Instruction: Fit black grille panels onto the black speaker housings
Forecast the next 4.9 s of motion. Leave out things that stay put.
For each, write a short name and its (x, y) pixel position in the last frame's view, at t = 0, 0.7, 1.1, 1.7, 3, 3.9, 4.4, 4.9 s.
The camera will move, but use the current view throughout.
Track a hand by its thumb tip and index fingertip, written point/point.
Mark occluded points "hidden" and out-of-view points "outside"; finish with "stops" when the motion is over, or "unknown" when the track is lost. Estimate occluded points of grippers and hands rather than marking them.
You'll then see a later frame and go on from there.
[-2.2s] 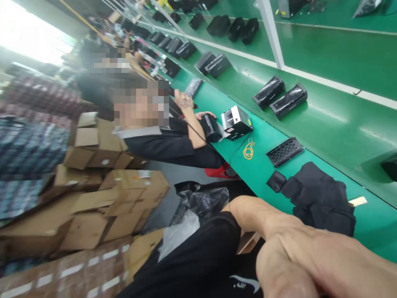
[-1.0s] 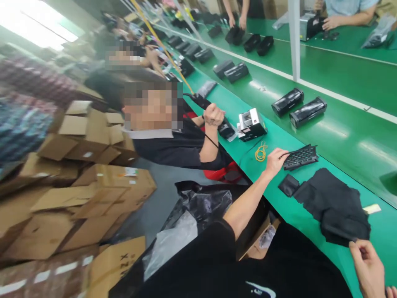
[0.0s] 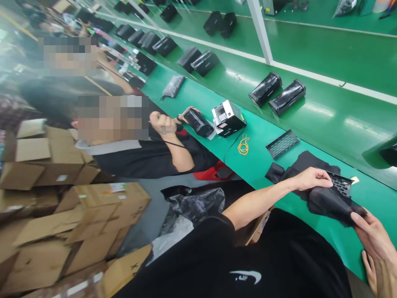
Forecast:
black perforated grille panel: (338, 183) (327, 182) (328, 183) (338, 202) (345, 204) (352, 203) (353, 203) (355, 201)
black mesh fabric piece: (334, 205) (326, 186) (327, 186) (335, 203) (342, 206) (350, 205) stops
left hand: (336, 189)/(330, 187) (313, 172)/(311, 170) (316, 168)/(312, 161) (328, 186)/(324, 183) (328, 190)/(330, 182) (332, 189)/(340, 180) stops
right hand: (351, 213)/(348, 208) (347, 184)/(352, 183) (348, 187)/(350, 190) (352, 206)/(354, 201) (365, 209)/(366, 207) (376, 209)/(379, 207) (376, 209)/(378, 207) unknown

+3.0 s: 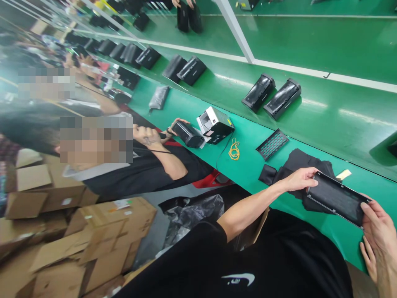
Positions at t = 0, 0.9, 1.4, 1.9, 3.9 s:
black perforated grille panel: (338, 199) (344, 198) (345, 198) (346, 197) (345, 192)
black mesh fabric piece: (337, 200) (343, 199) (343, 199) (344, 197) (343, 193)
left hand: (321, 187)/(323, 178) (323, 187)/(331, 175) (323, 188)/(331, 175) stops
right hand: (359, 202)/(361, 199) (370, 201)/(373, 199) (370, 201)/(372, 199) unknown

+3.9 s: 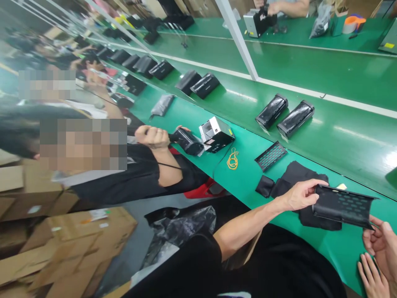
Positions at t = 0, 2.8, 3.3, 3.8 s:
left hand: (320, 199)/(329, 185) (366, 165)/(374, 149) (362, 142)/(360, 126) (342, 171)/(363, 184)

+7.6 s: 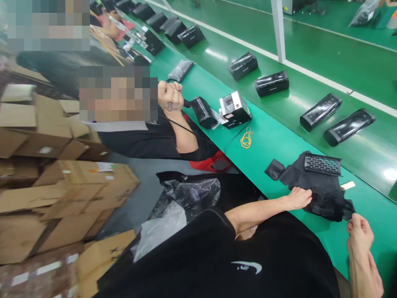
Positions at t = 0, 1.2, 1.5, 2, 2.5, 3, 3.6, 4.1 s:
black perforated grille panel: (323, 164) (323, 164) (323, 164) (319, 171) (334, 189) (336, 199) (339, 198) (338, 196)
black mesh fabric piece: (332, 204) (328, 191) (324, 170) (319, 171) (333, 188) (336, 200) (338, 198) (338, 196)
left hand: (311, 200)/(309, 199) (324, 184)/(318, 185) (312, 167)/(307, 169) (305, 160)/(304, 159) (322, 171)/(320, 167) (328, 180)/(323, 175) (324, 180)/(322, 172) (324, 180)/(322, 171)
right hand: (354, 215)/(354, 219) (346, 195)/(345, 198) (340, 170)/(342, 176) (337, 166)/(339, 168) (353, 193)/(357, 194) (362, 206)/(364, 207) (360, 207)/(364, 209) (359, 205)/(364, 207)

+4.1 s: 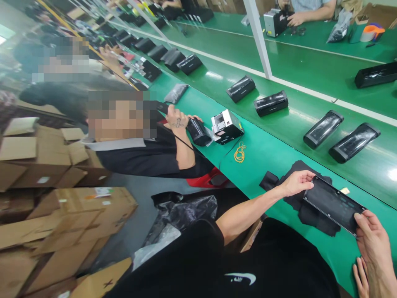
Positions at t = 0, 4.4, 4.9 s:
black speaker housing: hidden (393, 174) (382, 195)
left hand: (318, 189)/(316, 179) (364, 180)/(375, 152) (336, 183)/(377, 127)

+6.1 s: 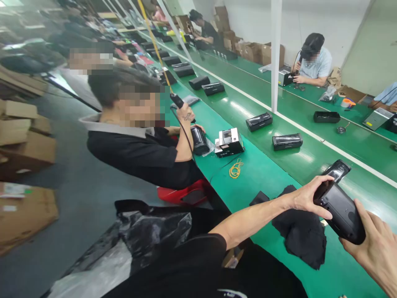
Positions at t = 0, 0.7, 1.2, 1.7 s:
black speaker housing: (341, 212) (346, 222) (342, 229) (338, 228)
left hand: (333, 224)/(337, 179) (321, 216)/(325, 179) (321, 218)/(322, 188) (320, 213)/(320, 189)
right hand: (345, 231)/(355, 201) (360, 248)/(380, 232) (352, 250)/(366, 236) (348, 249)/(360, 235)

